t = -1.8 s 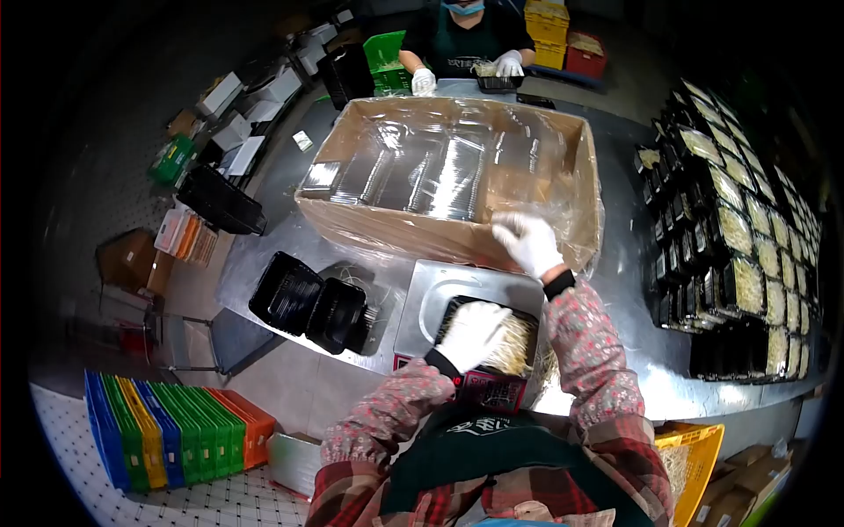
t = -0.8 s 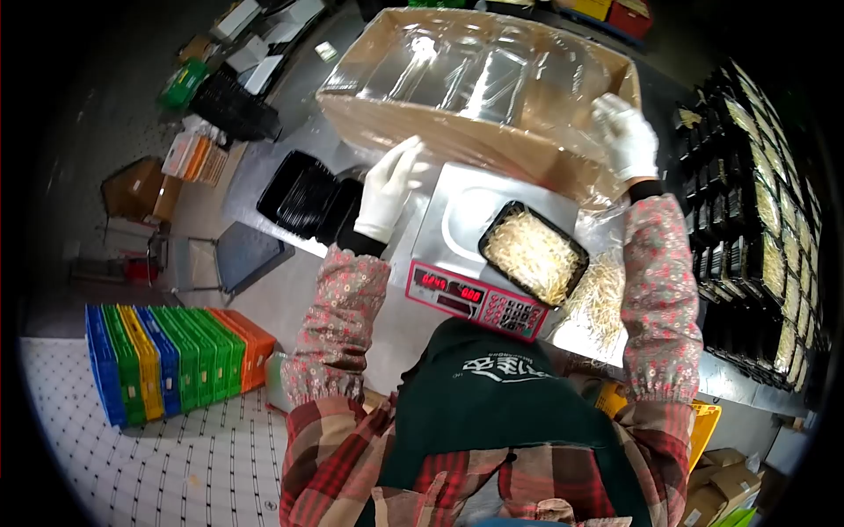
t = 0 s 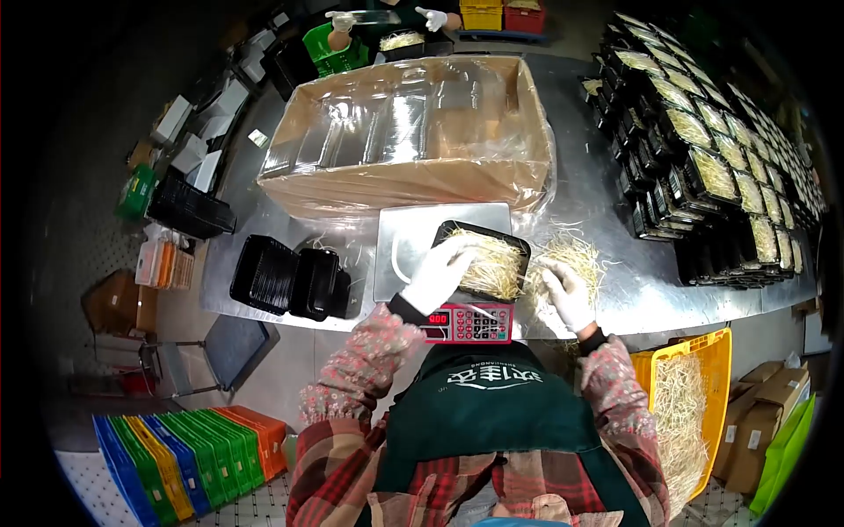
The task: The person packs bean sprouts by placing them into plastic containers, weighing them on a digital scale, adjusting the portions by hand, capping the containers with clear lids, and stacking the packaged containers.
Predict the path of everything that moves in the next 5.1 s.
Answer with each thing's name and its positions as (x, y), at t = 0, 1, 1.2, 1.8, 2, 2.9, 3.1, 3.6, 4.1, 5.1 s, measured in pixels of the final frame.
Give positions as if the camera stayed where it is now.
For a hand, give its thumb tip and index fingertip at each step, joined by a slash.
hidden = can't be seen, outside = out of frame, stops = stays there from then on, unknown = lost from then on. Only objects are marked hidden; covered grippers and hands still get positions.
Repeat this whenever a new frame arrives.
black plastic tray: (481, 261) (466, 273) (463, 261) (448, 247) (459, 247) (660, 263) stops
black plastic tray: hidden hidden hidden hidden hidden (328, 282) (320, 241) (593, 238) stops
clear plastic lid: (491, 262) (465, 272) (463, 260) (446, 246) (457, 246) (662, 263) stops
left hand: (468, 248)/(474, 237) (428, 305)/(427, 300) (425, 292)/(422, 290) (450, 266)/(468, 272) (422, 271)/(427, 279) (321, 286)/(316, 286) (324, 254)/(311, 252) (578, 254)/(584, 253) (671, 337)/(678, 328) (677, 391)/(687, 386)
right hand: (543, 273)/(541, 256) (509, 288)/(517, 280) (507, 273)/(514, 270) (421, 242)/(420, 207) (457, 223)/(458, 203) (665, 276)/(667, 276) (668, 282)/(666, 287) (665, 422)/(682, 421) (677, 467)/(697, 476) (691, 415)/(704, 411)

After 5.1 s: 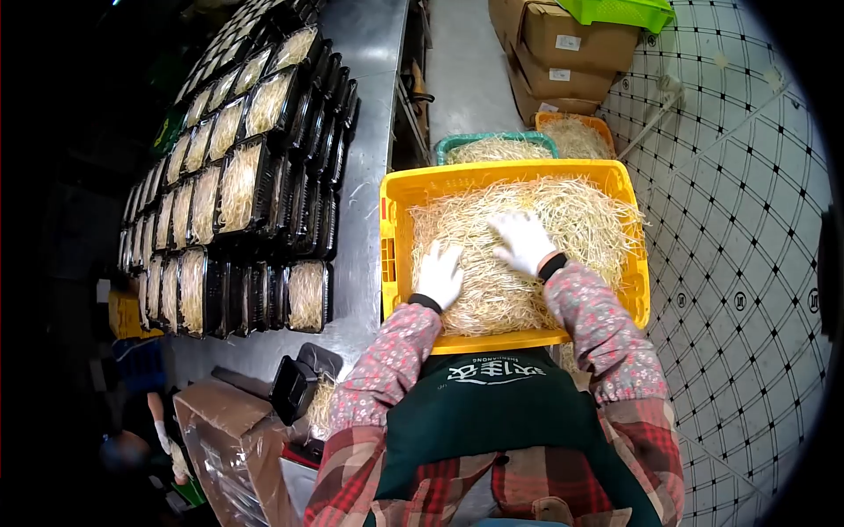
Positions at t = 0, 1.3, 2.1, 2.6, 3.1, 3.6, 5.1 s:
bunch of bean sprouts: hidden (483, 282) (470, 242) (487, 251) (493, 236) (475, 260) (390, 303)
left hand: (459, 272)/(456, 250) (471, 330)/(458, 269) (465, 334)/(479, 287) (474, 266)/(457, 229) (453, 292)/(460, 269) (446, 269)/(438, 265) (283, 409)/(278, 407)
right hand: (495, 248)/(493, 221) (510, 315)/(500, 257) (494, 255)/(481, 212) (514, 257)/(503, 221) (520, 203)/(529, 197) (479, 227)/(490, 183) (415, 315)/(379, 264)

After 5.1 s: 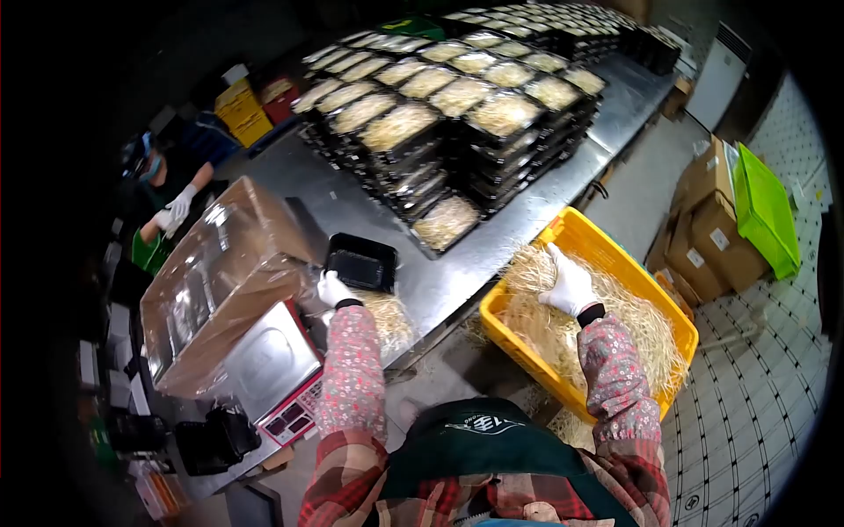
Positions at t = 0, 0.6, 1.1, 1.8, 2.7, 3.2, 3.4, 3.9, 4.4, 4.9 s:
black plastic tray: (361, 263) (271, 334) (260, 353) stops
bunch of bean sprouts: (531, 273) (268, 320) (250, 353) (257, 354) (246, 361) (250, 359) (253, 358) (257, 353) (246, 362) (258, 351)
left hand: (333, 272)/(327, 268) (255, 340)/(240, 325) (246, 360)/(230, 347) (264, 363)/(248, 342) (243, 386)/(210, 369) (258, 368)/(240, 352) (264, 367)/(245, 350) (268, 364)/(246, 344) (246, 385)/(214, 361) (257, 352)/(251, 340)
right hand: (543, 293)/(553, 244) (260, 337)/(248, 316) (253, 374)/(230, 344) (269, 344)/(240, 323) (251, 348)/(242, 342) (254, 366)/(247, 346) (246, 358)/(251, 339) (277, 340)/(274, 335) (250, 346)/(240, 340) (246, 355)/(255, 333)

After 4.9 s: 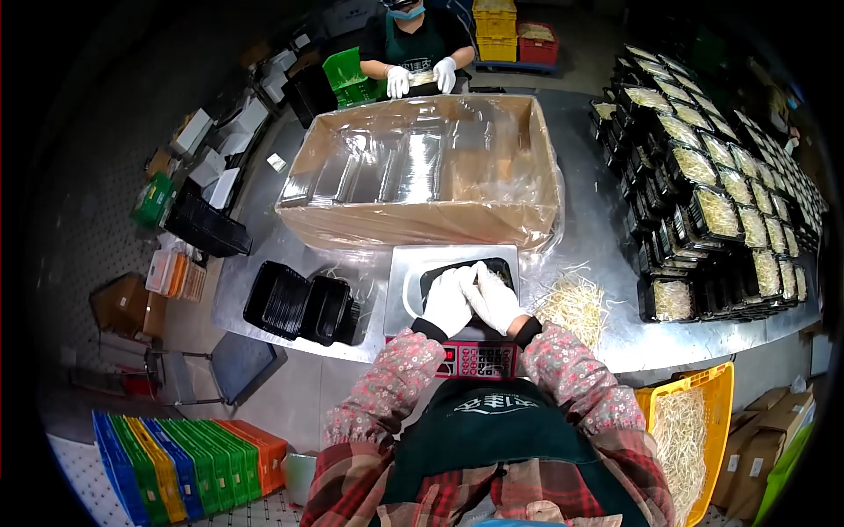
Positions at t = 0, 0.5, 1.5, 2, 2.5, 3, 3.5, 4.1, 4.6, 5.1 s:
black plastic tray: (467, 289) (468, 294) (468, 294) (468, 294) (466, 295) (467, 294) (565, 341) (681, 292) stops
clear plastic lid: hidden (482, 172) (465, 245) (473, 291) (466, 293) (467, 293) (564, 339) (682, 291) stops
bunch of bean sprouts: (470, 286) (471, 295) (471, 295) (471, 295) (466, 297) (467, 296) (565, 342) (681, 292) stops
left hand: (475, 291)/(476, 272) (465, 304)/(465, 258) (402, 270)/(390, 239) (435, 287)/(429, 274) (423, 285)/(424, 274) (430, 327)/(430, 321) (521, 322)/(520, 307) (536, 288)/(527, 260) (382, 282)/(332, 267) (338, 316)/(329, 324)
right hand: (463, 286)/(478, 265) (485, 176)/(494, 160) (525, 223)/(512, 189) (516, 267)/(519, 259) (495, 269)/(493, 266) (507, 306)/(516, 301) (593, 323)/(590, 308) (696, 313)/(689, 316) (638, 330)/(637, 322) (600, 319)/(596, 314)

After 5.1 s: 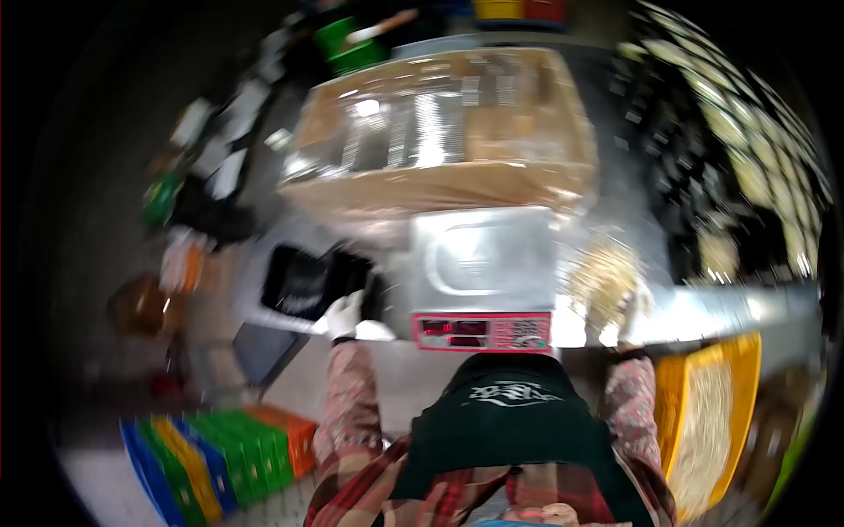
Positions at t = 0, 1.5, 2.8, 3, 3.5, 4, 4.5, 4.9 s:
black plastic tray: (347, 281) (665, 270) stops
bunch of bean sprouts: hidden hidden (716, 456) (750, 450) (716, 414) (725, 396) (705, 411) (726, 426)
left hand: (360, 294)/(351, 304) (689, 407)/(689, 370) (677, 422)/(690, 417) (692, 419)/(698, 413) (704, 401)/(714, 400) (722, 391)/(734, 366) (696, 410)/(711, 394) (693, 410)/(704, 407)
right hand: (638, 286)/(634, 281) (677, 420)/(702, 409) (710, 463)/(721, 458) (737, 466)/(756, 449) (716, 423)/(728, 418) (727, 404)/(736, 407) (693, 429)/(711, 418) (735, 441)/(741, 437)

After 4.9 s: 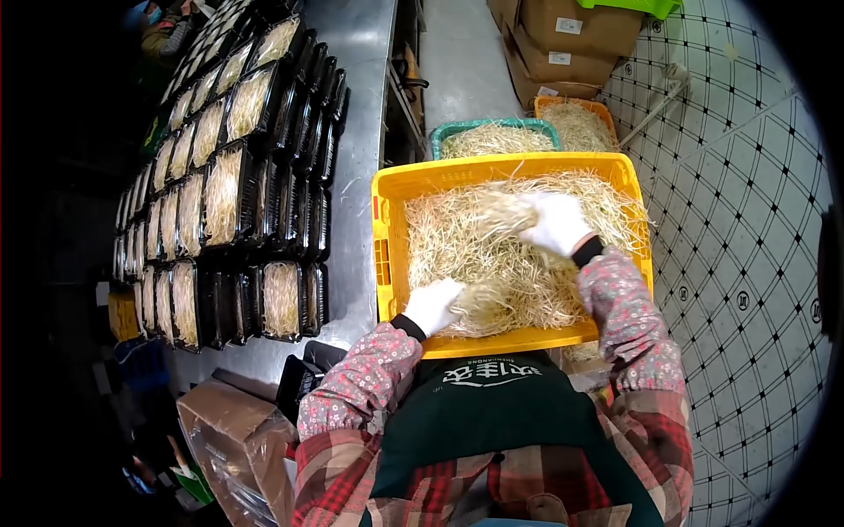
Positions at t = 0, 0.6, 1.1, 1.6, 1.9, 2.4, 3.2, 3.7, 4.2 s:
black plastic tray: (295, 389) (295, 389) (295, 389) (295, 389) (295, 389) (299, 383) (280, 477) (311, 513) (306, 519)
bunch of bean sprouts: (496, 244) (486, 261) (470, 266) (429, 307) (442, 275) (445, 289) (289, 449) (300, 507) (302, 517)
left hand: (463, 314)/(464, 288) (475, 282)/(458, 244) (465, 300)/(444, 257) (381, 295)/(393, 279) (271, 386)/(259, 382) (293, 412)/(294, 413) (291, 475)/(262, 477) (311, 519)/(291, 521) (313, 514)/(295, 511)
right hand: (521, 227)/(520, 202) (516, 270)/(507, 248) (498, 263)/(483, 230) (464, 327)/(447, 259) (473, 281)/(462, 222) (474, 293)/(462, 240) (299, 448)/(280, 440) (324, 514)/(308, 511) (308, 498)/(289, 489)

